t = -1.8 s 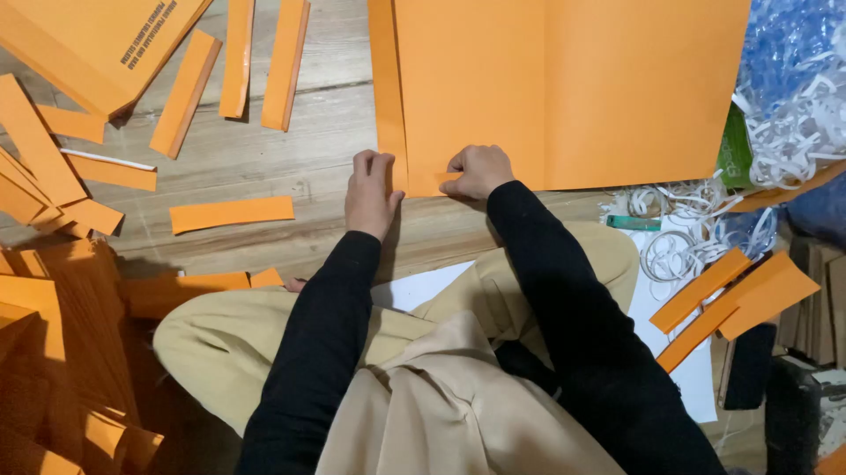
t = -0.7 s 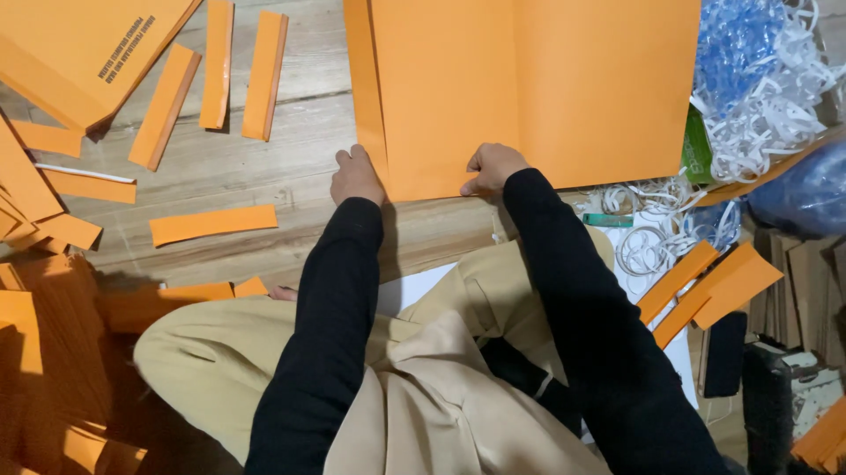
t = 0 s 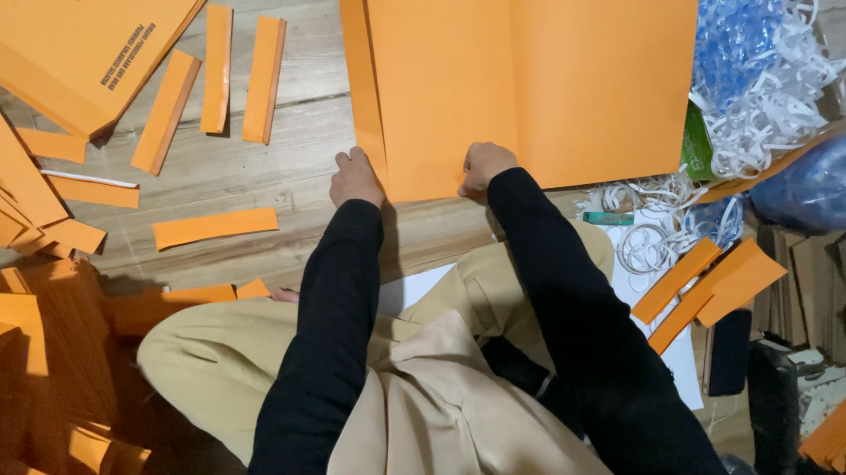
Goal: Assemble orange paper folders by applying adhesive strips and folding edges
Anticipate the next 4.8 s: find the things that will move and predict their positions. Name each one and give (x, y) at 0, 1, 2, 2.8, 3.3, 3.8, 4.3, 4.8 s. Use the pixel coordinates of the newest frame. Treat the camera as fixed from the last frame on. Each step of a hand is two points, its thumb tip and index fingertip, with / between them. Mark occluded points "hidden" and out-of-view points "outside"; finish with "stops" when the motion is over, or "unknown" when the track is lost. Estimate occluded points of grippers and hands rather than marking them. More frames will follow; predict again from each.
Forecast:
orange paper folder: (517, 86) (513, 82) (516, 65) (521, 76) (557, 102) outside outside (472, 12)
orange adhesive paper strip: (440, 183) (440, 182) (442, 184) (442, 184) hidden hidden hidden outside
orange adhesive paper strip: (264, 80) (264, 80) (264, 80) (264, 80) (264, 80) (264, 80) (264, 80) (209, 92)
left hand: (371, 200)/(361, 164) (378, 210)/(378, 187) (364, 63)/outside (379, 164)/(360, 161) (317, 67)/(346, 64) (233, 140)/(215, 118) (519, 132)/(486, 139) (308, 135)/(284, 120)
right hand: (462, 193)/(469, 183) (474, 220)/(478, 192) (385, 237)/(383, 176) (389, 240)/(383, 185) unknown

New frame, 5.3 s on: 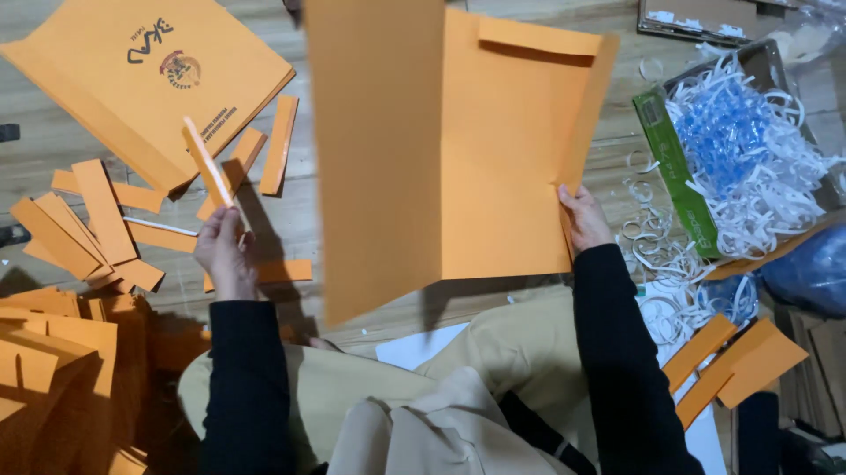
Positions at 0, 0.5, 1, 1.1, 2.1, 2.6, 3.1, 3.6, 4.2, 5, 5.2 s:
orange paper folder: (443, 148) (422, 180) (435, 182) (423, 178) (411, 159) (406, 158) (409, 159) (414, 158) (418, 160) (403, 165) (401, 165)
orange adhesive paper strip: (535, 40) (483, 74) (496, 78) (487, 76) hidden hidden hidden hidden hidden hidden hidden
orange adhesive paper strip: (211, 169) (205, 199) (261, 202) (313, 202) (488, 254) stops
left hand: (236, 210)/(226, 210) (219, 257)/(211, 248) (278, 289)/(268, 238) (319, 275)/(318, 234) (514, 265)/(506, 254) (525, 256)/(506, 251) (527, 255)/(510, 245) (531, 253)/(516, 250) (526, 252)/(513, 240) (467, 273)/(446, 253) (460, 269)/(443, 265)
right hand: (558, 185)/(559, 176) (554, 175)/(562, 169) (562, 179)/(569, 172) (551, 178)/(562, 170) (546, 202)/(557, 181) (538, 187)/(549, 178) (538, 187)/(551, 177) (541, 188)/(554, 179) (540, 243)/(556, 188) (536, 248)/(550, 188) (536, 248)/(551, 190)

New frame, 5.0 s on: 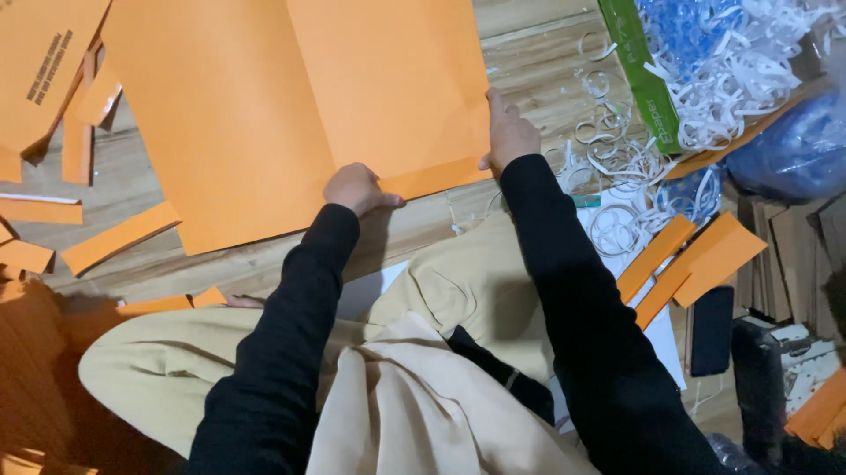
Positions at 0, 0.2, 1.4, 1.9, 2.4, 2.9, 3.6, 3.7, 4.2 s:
orange paper folder: (304, 86) (301, 86) (303, 99) (307, 84) (309, 87) (315, 109) (379, 76) (385, 76) (384, 70)
left hand: (401, 208)/(378, 188) (393, 205)/(374, 203) (390, 205)/(370, 200) (376, 194)/(368, 188) (400, 216)/(402, 197) (312, 235)/(282, 246) (399, 210)/(408, 171) (409, 206)/(423, 168) (389, 159)/(383, 125)
right hand: (479, 170)/(489, 96) (478, 170)/(490, 97) (479, 170)/(486, 103) (425, 204)/(426, 178) (438, 213)/(438, 188) (474, 186)/(476, 162) (461, 172)/(460, 141) (454, 169)/(456, 147) (465, 153)/(481, 121)

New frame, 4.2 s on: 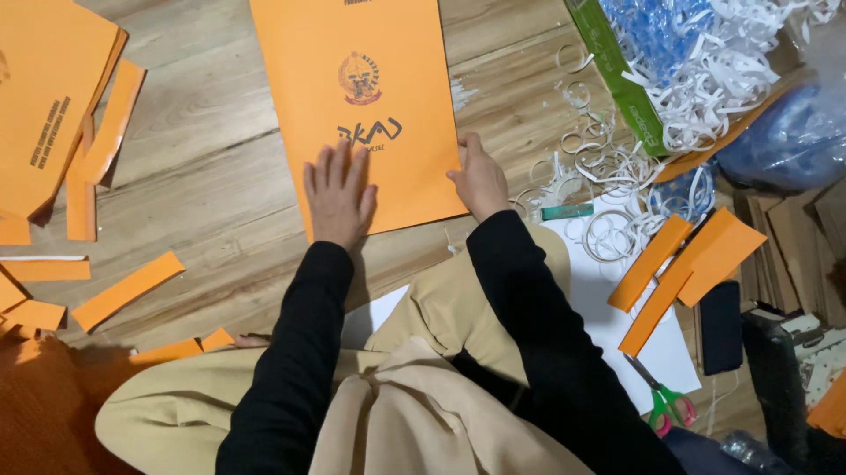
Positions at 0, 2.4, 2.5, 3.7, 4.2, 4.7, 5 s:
orange paper folder: (40, 86) (40, 86) (40, 86) outside (247, 52) (297, 93) (352, 59)
left hand: (376, 185)/(367, 152) outside (21, 428)/outside (298, 245)/(215, 185) (193, 174)/(232, 147) (308, 189)/(299, 170) (282, 192)/(278, 171)
right hand: (452, 171)/(465, 138) (377, 172)/(391, 132) (356, 170)/(370, 130) outside (439, 69)/(433, 64) (351, 212)/(352, 200) (549, 47)/(540, 48)

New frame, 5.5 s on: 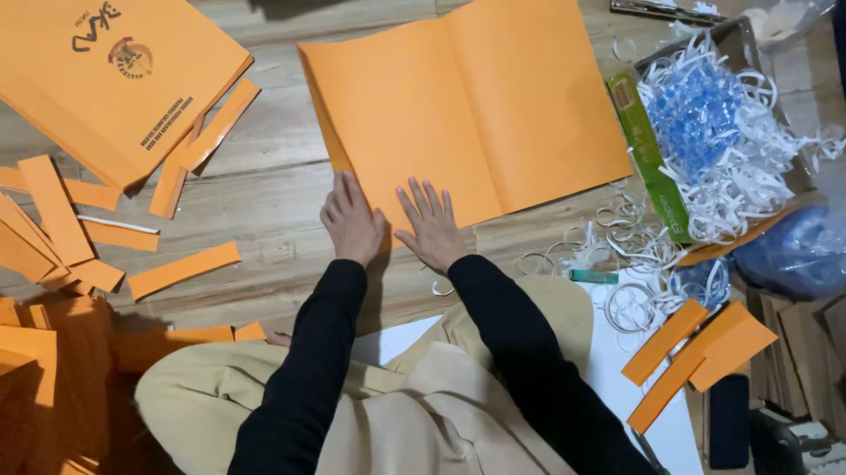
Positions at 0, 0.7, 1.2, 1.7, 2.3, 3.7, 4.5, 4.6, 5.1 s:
orange paper folder: (469, 116) (459, 92) (460, 88) (464, 130) (460, 146) (453, 152) (457, 139) stops
orange adhesive paper strip: (219, 124) (219, 124) (219, 124) (219, 124) (219, 124) (433, 220) (437, 229) stops
left hand: (375, 213)/(347, 172) (343, 146)/(330, 110) (337, 132)/(320, 94) (373, 272)/(364, 236) (397, 290)/(360, 248) (403, 291)/(407, 281) (358, 248)/(355, 233) (360, 251)/(354, 234) (364, 257)/(355, 233)
right hand: (398, 229)/(400, 189) (375, 260)/(361, 217) (375, 259)/(362, 214) (369, 273)/(365, 217) (392, 285)/(370, 258) (417, 229)/(406, 225) (416, 235)/(421, 231) (410, 238)/(414, 234) (403, 238)/(410, 237)

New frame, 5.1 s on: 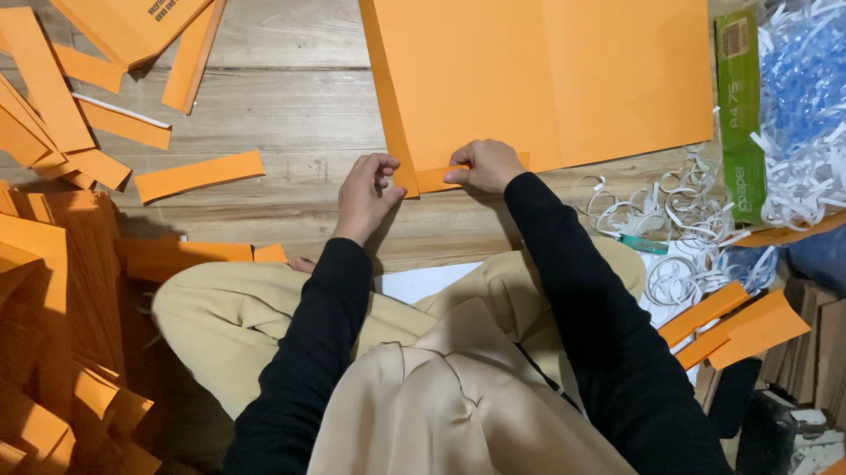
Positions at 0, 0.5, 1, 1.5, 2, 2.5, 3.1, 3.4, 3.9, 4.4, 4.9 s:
orange paper folder: (549, 73) (545, 81) (549, 93) (549, 93) (547, 95) (548, 92) (553, 93) stops
left hand: (403, 194)/(396, 166) (405, 194)/(397, 167) (407, 193)/(399, 167) (408, 193)/(398, 166) (411, 191)/(397, 164) (410, 189)/(394, 162) (411, 191)/(394, 162) (412, 192)/(395, 163) (413, 191)/(396, 162) (408, 188)/(394, 153) (447, 213)/(455, 187)
right hand: (445, 179)/(452, 178) (445, 180)/(452, 178) (443, 182)/(456, 179) (445, 180)/(456, 178) (443, 181)/(457, 179) (485, 176)/(502, 169) (495, 173)/(506, 165) (493, 174)/(505, 163) (492, 172)/(503, 157) (495, 171)/(508, 158) (482, 199)/(481, 176)

